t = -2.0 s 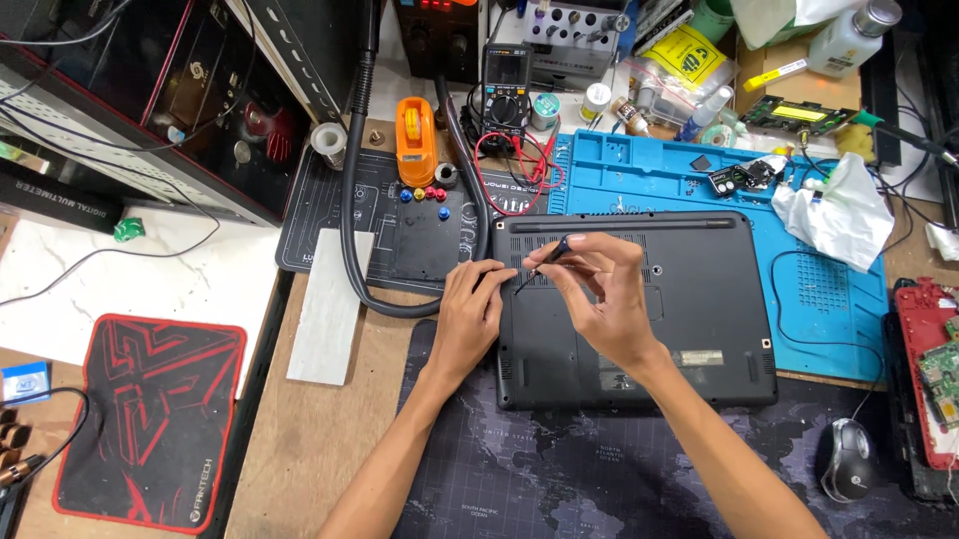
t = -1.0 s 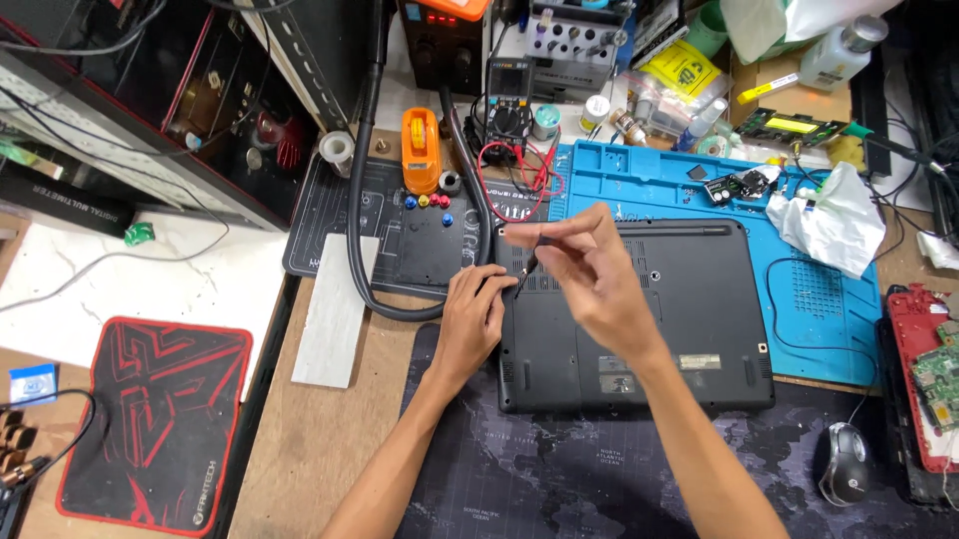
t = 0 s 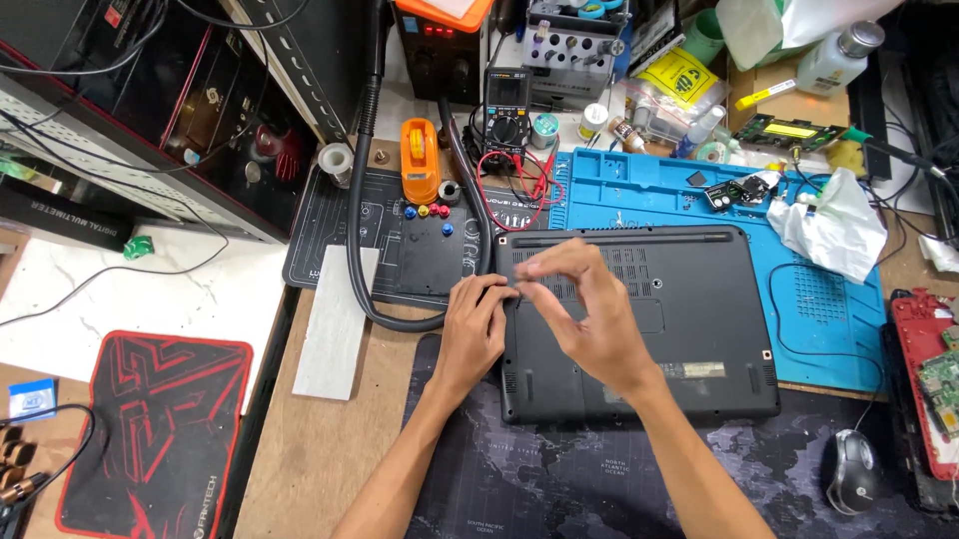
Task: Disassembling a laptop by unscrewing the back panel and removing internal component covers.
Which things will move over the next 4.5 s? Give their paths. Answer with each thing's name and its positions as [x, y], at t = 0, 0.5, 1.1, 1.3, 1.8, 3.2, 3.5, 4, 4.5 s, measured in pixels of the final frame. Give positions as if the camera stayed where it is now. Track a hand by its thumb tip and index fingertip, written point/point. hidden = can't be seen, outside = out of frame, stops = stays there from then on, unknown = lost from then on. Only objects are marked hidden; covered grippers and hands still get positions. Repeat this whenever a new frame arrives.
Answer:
precision screwdriver with blue cap: [523, 279] [534, 279] [540, 279] [546, 277] [660, 287] [654, 288] [674, 283] [722, 266] [654, 300]
left hand: [498, 299]/[516, 299] [514, 311]/[517, 300] [519, 314]/[517, 302] [520, 314]/[517, 301] [514, 303]/[513, 304] [592, 164]/[597, 167] [561, 190]/[571, 180] [520, 261]/[527, 251] [520, 259]/[526, 252]
right hand: [528, 286]/[535, 271] [536, 284]/[551, 273] [535, 292]/[553, 262] [554, 276]/[570, 252] [683, 256]/[689, 223] [698, 301]/[677, 331] [705, 305]/[690, 283] [740, 277]/[705, 237] [666, 315]/[676, 301]

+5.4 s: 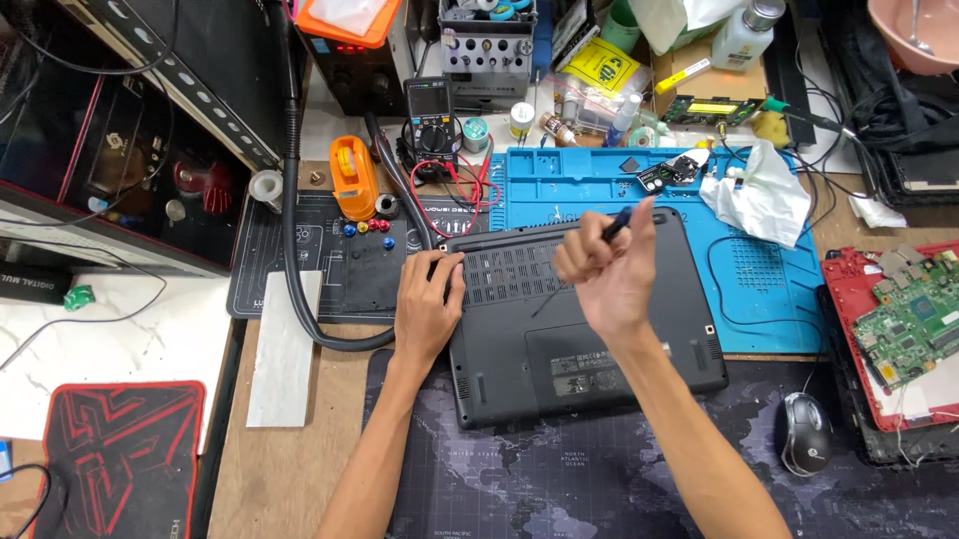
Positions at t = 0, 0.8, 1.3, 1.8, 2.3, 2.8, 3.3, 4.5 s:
precision screwdriver with blue cap: [581, 262] [562, 262] [524, 270] [529, 272] [521, 279] [538, 273] [544, 278] [535, 275]
left hand: [458, 265]/[463, 261] [457, 266]/[461, 262] [468, 272]/[471, 268] [515, 298]/[519, 297] [511, 307]/[513, 303] [509, 307]/[515, 299] stops
right hand: [657, 204]/[608, 259] [597, 220]/[579, 273] [521, 254]/[494, 253] [514, 275]/[538, 272] [524, 277]/[534, 269] [533, 274]/[556, 262] [530, 280]/[560, 266] [535, 288]/[552, 257]

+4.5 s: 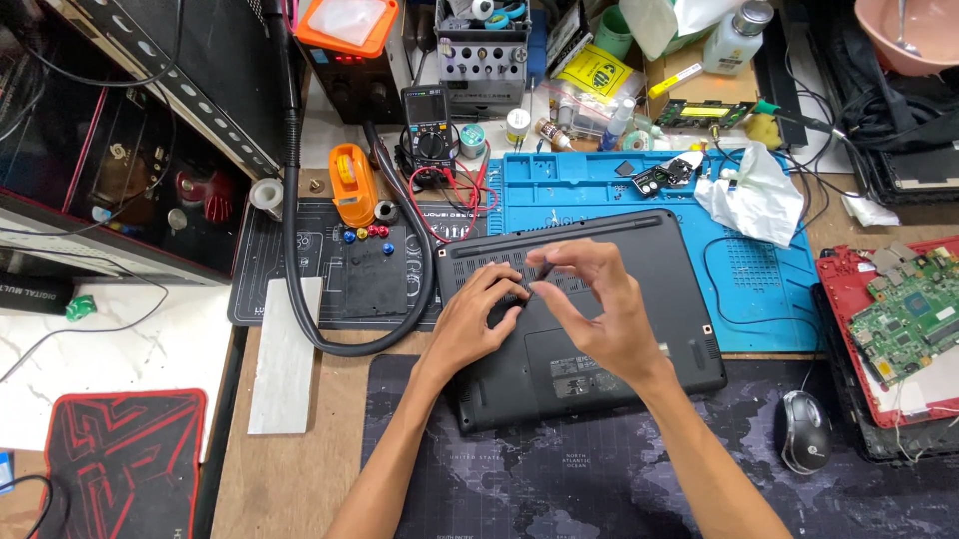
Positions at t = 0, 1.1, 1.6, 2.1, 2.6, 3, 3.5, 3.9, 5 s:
precision screwdriver with blue cap: [536, 275] [589, 258] [597, 252] [596, 253] [594, 254] [598, 242] [599, 192] [456, 85] [474, 68]
left hand: [517, 308]/[523, 300] [509, 265]/[510, 263] [518, 167]/[510, 165] [495, 174]/[510, 168] [495, 171]/[510, 163] [477, 246]/[492, 238] [467, 265]/[481, 250] [466, 267]/[477, 252] [461, 264]/[473, 250]
right hand: [537, 288]/[553, 257] [610, 289]/[621, 322] [619, 289]/[620, 316] [619, 287]/[620, 317] [619, 289]/[618, 314] [621, 286]/[609, 287] [621, 194]/[638, 173] [467, 97]/[484, 93] [464, 61]/[464, 66]

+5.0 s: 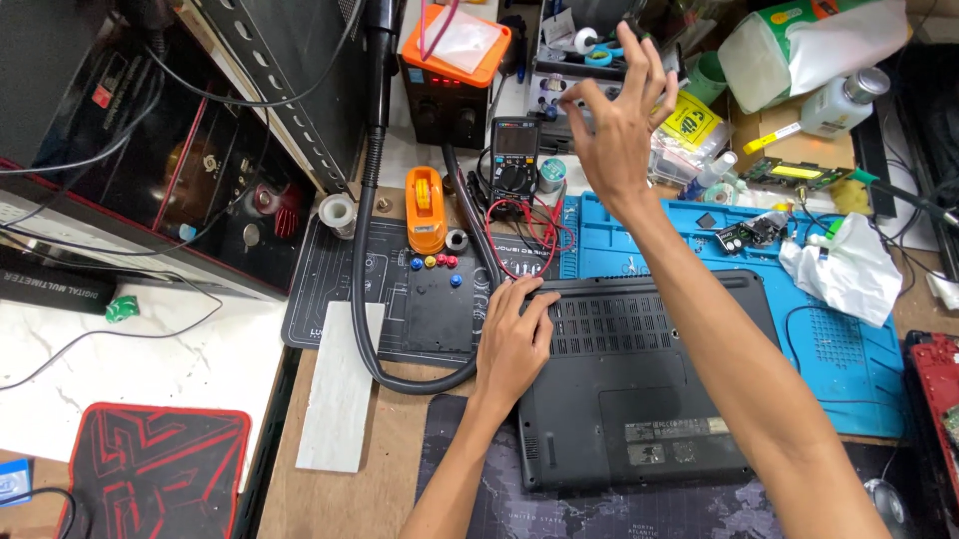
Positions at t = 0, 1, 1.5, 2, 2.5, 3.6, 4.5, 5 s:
thin black pry tool: hidden [599, 303] [678, 384] [704, 394] [691, 392] [706, 365] [704, 357] [711, 355]
left hand: [542, 310]/[556, 297] [564, 318]/[559, 309] [652, 382]/[654, 359] [680, 394]/[685, 356] [679, 392]/[682, 353] [679, 386]/[677, 348] [652, 388]/[628, 354] [635, 392]/[603, 350]
right hand: [568, 97]/[569, 102] [647, 293]/[659, 286] [692, 397]/[689, 385] [722, 407]/[713, 400] [706, 403]/[695, 401] [690, 365]/[684, 363] [684, 366]/[680, 361] [680, 365]/[677, 351]

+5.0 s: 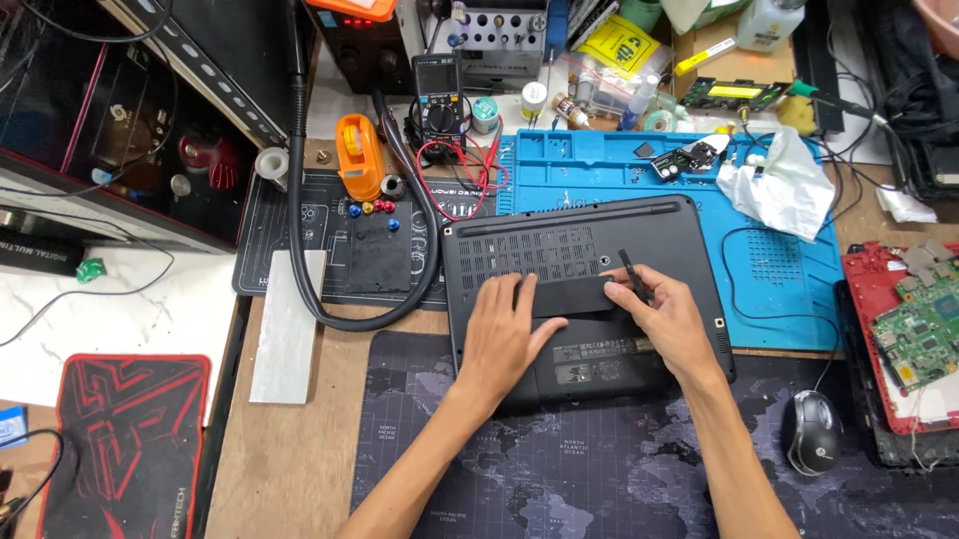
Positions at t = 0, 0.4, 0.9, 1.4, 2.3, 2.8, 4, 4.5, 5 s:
thin black pry tool: [634, 275] [634, 277] hidden hidden [590, 350] hidden hidden hidden hidden
black L-shaped laptop cover panel: [517, 322] [517, 323] [510, 331] [511, 331] [514, 321] [500, 359] [241, 340] [255, 322] [266, 306]
left hand: [563, 316]/[531, 278] [556, 312]/[525, 286] [522, 305]/[525, 286] [521, 305]/[528, 287] [540, 324]/[533, 284] [544, 343]/[531, 320] [216, 354]/[229, 342] [247, 326]/[252, 320] [281, 323]/[265, 301]
right hand: [604, 287]/[604, 276] [601, 286]/[604, 276] [618, 311]/[606, 280] [565, 359]/[560, 363] [581, 373]/[581, 354] [587, 311]/[576, 286] [341, 340]/[346, 319] [333, 336]/[332, 321] [316, 330]/[318, 312]

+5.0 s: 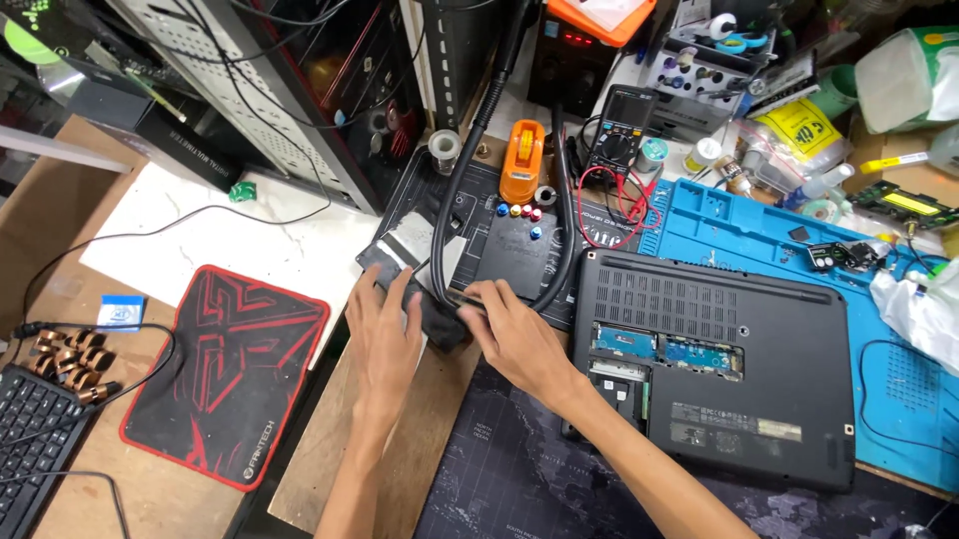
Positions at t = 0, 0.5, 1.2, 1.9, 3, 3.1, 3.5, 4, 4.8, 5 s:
precision screwdriver with blue cap: hidden hidden hidden hidden hidden hidden hidden [681, 86] [718, 325] [678, 375]
thin black pry tool: hidden [583, 313] [771, 195] [768, 84] [705, 73] [702, 76] hidden hidden hidden hidden
left hand: [416, 296]/[407, 270] [492, 294]/[489, 268] [617, 271]/[621, 257] [617, 270]/[622, 258] [618, 270]/[623, 257] [617, 270]/[622, 258] [617, 270]/[621, 260] [616, 268]/[621, 256] [598, 282]/[617, 274] [582, 341]/[589, 323]
right hand: [461, 314]/[463, 297] [588, 302]/[571, 286] [762, 194]/[834, 132] [769, 72]/[836, 38] [718, 72]/[729, 64] [708, 77]/[720, 70] [706, 90]/[694, 75] [670, 86]/[687, 77] [708, 347]/[697, 362] [716, 408]/[717, 433]

